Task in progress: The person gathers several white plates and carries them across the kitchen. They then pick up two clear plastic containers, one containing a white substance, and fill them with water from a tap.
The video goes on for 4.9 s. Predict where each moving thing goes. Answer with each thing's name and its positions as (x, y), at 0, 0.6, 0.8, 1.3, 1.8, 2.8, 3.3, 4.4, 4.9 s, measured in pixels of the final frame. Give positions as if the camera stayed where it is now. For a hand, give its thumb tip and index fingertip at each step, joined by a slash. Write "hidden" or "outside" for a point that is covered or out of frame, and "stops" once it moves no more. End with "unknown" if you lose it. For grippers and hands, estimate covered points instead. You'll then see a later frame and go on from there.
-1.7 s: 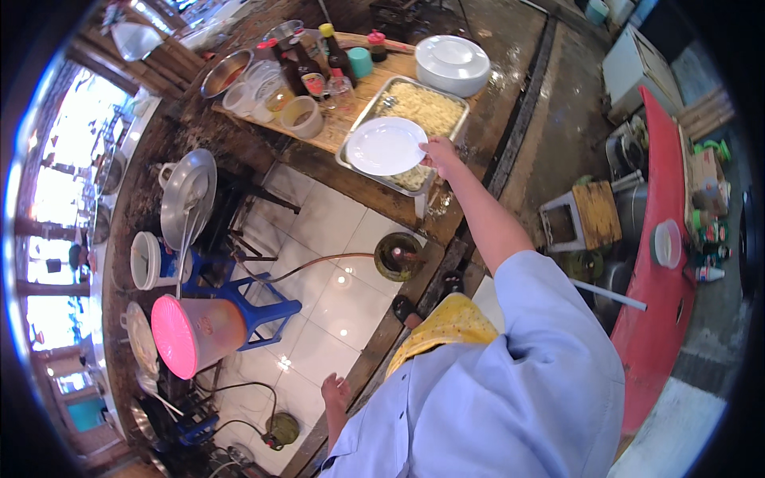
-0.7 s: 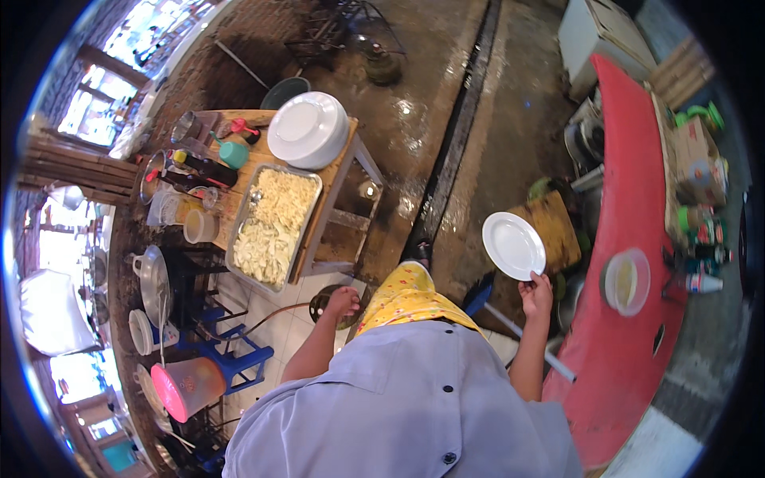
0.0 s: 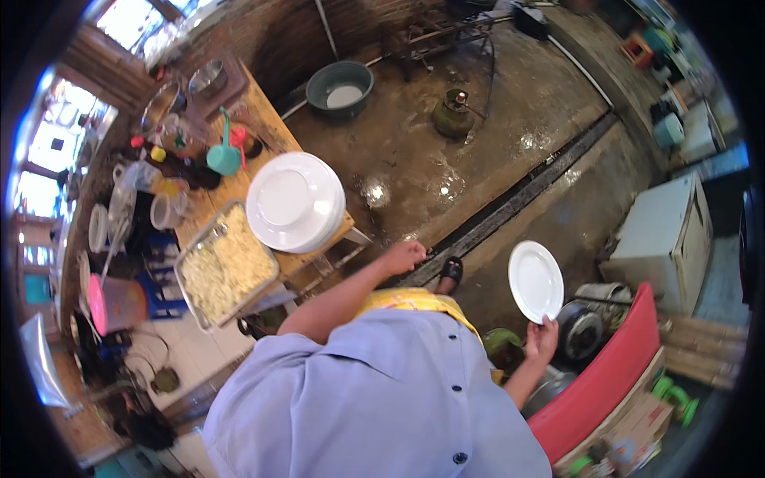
white oval plate: (535, 282) (465, 101) (431, 72) (396, 33) (400, 8) (344, 19) (250, 43) (216, 86) (216, 86)
wooden spoon: (257, 129) (257, 129) (257, 129) (248, 132) (277, 106) (343, 107) stops
small steel bowl: (207, 79) (207, 79) (207, 79) (207, 79) (207, 79) (207, 79) (219, 82) (235, 85) (242, 96)
left hand: (421, 256)/(420, 256) (401, 151)/(403, 152) (366, 118)/(369, 119) (275, 155)/(264, 154) (323, 110)/(308, 109) (250, 83)/(249, 91) (228, 96)/(223, 103) (235, 86)/(236, 93) (223, 89)/(226, 95)
right hand: (545, 315)/(548, 311) (502, 116)/(503, 115) (469, 81)/(469, 79) (431, 36)/(430, 35) (431, 14)/(431, 13) (378, 14)/(377, 15) (277, 34)/(276, 35) (274, 60)/(266, 60) (246, 92)/(246, 93)

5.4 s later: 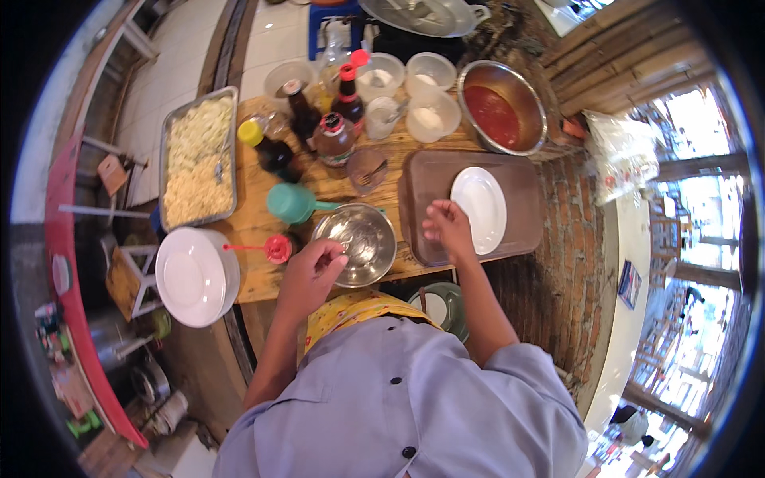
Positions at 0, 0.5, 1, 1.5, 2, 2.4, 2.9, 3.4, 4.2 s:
clear plastic container: (433, 116) (433, 118) (456, 168) (478, 220) (489, 197) (515, 202) (507, 207) (499, 192) (499, 176)
left hand: (344, 260)/(341, 253) (330, 258)/(328, 250) (409, 241)/(398, 209) (462, 224)/(447, 185) (473, 215)/(492, 173) (484, 221)/(525, 197) (478, 223)/(519, 205) (474, 210)/(511, 188) (485, 202)/(500, 161)
right hand: (429, 208)/(434, 206) (441, 131)/(444, 133) (467, 192)/(468, 194) (488, 248)/(482, 244) (474, 247)/(474, 245) (474, 244)/(476, 244) (471, 244)/(476, 238) (469, 248)/(477, 238) (477, 254)/(484, 245)

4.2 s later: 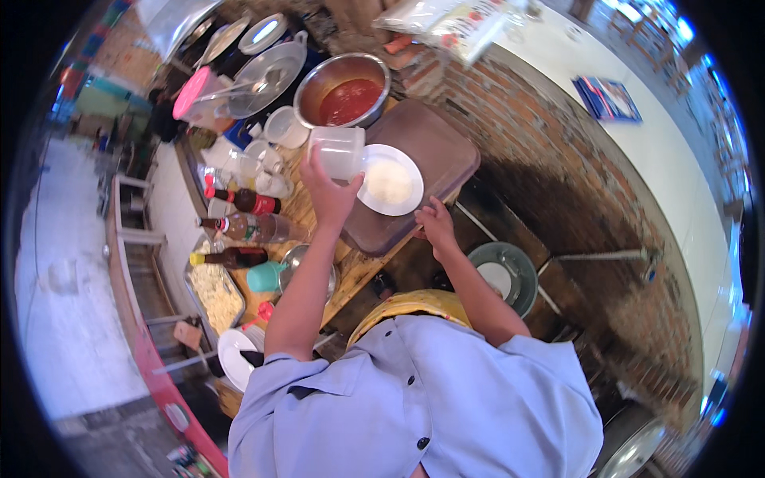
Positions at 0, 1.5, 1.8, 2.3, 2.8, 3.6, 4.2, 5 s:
clear plastic container: (337, 153) (208, 403) (185, 390) (221, 400) (339, 450) (442, 456) (440, 471) (505, 465)
wide plastic soap bowl: (177, 417) (177, 417) (177, 417) (181, 418) (183, 413) (291, 420) (478, 406) (579, 381)
yellow sponge: hidden (176, 426) (176, 426) (180, 420) (181, 414) (290, 425) (468, 413) (574, 380)
left hand: (357, 176)/(321, 145) (253, 467)/(251, 464) (227, 456)/(230, 453) (182, 424)/(187, 421) (193, 417)/(192, 414) (272, 429)/(269, 408) (448, 396)/(467, 376) (567, 368)/(575, 356)
right hand: (414, 213)/(428, 199) (208, 403)/(212, 396) (186, 389)/(190, 384) (227, 420)/(234, 401) (336, 466)/(351, 451) (444, 470)/(444, 457) outside/(435, 470) outside/(501, 469)

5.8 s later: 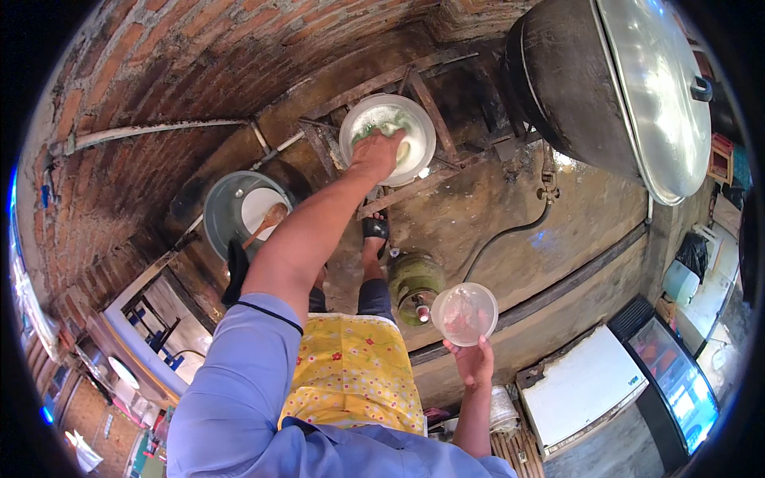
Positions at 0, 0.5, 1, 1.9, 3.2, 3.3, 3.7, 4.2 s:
clear plastic container: (464, 314) (436, 246) (365, 199) (236, 210) (128, 187) (131, 185) (141, 187) (145, 199)
yellow sponge: (393, 149) (379, 139) (226, 162) (368, 155) stops
blue tap handle: (47, 195) (47, 195) (47, 195) (49, 194) (54, 175) (51, 180) (47, 186) (47, 186)
left hand: (385, 157)/(403, 128) (378, 127)/(375, 115) (233, 171)/(202, 108) (49, 186)/(54, 169) (114, 204)/(132, 192) (120, 201)/(136, 191) (128, 204)/(146, 191) (155, 216)/(144, 196)
right hand: (483, 337)/(477, 313) (459, 277)/(467, 242) (402, 232)/(413, 182) (250, 219)/(268, 186) (70, 174)/(61, 137) (71, 175)/(55, 144) (95, 191)/(107, 129) (145, 188)/(167, 168)

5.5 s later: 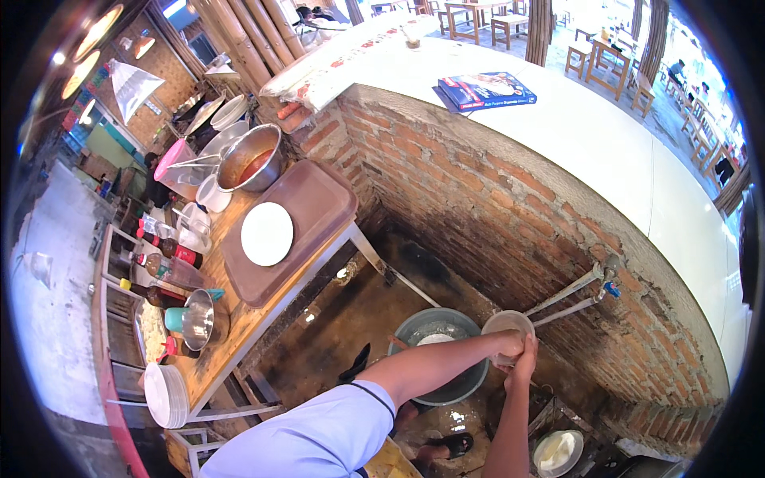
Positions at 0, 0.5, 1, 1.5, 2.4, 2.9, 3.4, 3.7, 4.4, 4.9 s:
clear plastic container: (508, 336) (510, 337) (546, 318) (537, 317) (519, 333) (550, 302) (557, 299) (544, 315) (565, 386) outside
left hand: (517, 353)/(518, 345) (506, 370)/(505, 364) (530, 338)/(533, 337) (537, 311)/(537, 312) (526, 339)/(526, 337) (542, 312)/(546, 309) (541, 317)/(543, 316) (534, 328)/(535, 326) (552, 371)/(553, 373) outside
right hand: (531, 333)/(526, 327) (533, 338)/(528, 335) (569, 374)/(556, 371) outside outside outside outside outside outside outside

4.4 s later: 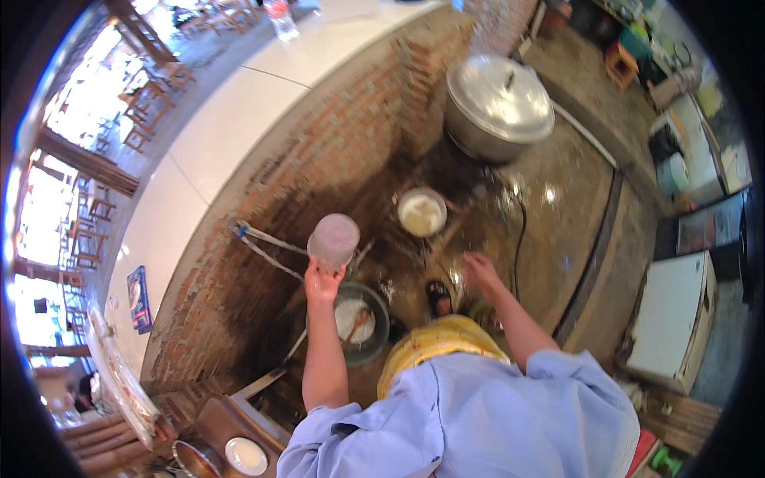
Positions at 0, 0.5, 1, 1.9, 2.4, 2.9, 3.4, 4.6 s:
clear plastic container: (333, 241) (452, 268) (506, 283) (403, 245) (345, 275) (322, 286) (332, 292) (314, 254)
yellow sponge: (417, 221) (417, 221) (414, 226) (405, 245) (354, 271) hidden hidden (315, 260)
left hand: (317, 257)/(322, 254) (446, 269)/(444, 263) (414, 229)/(418, 218) (403, 263)/(404, 256) (366, 262)/(365, 259) (339, 271)/(343, 268) (351, 296)/(349, 287) (348, 277)/(343, 260)
right hand: (466, 258)/(464, 258) (457, 271)/(458, 271) (511, 282)/(514, 281) (412, 229)/(409, 227) (352, 259)/(350, 250) (323, 269)/(326, 262) (330, 273)/(335, 263) (325, 229)/(321, 229)

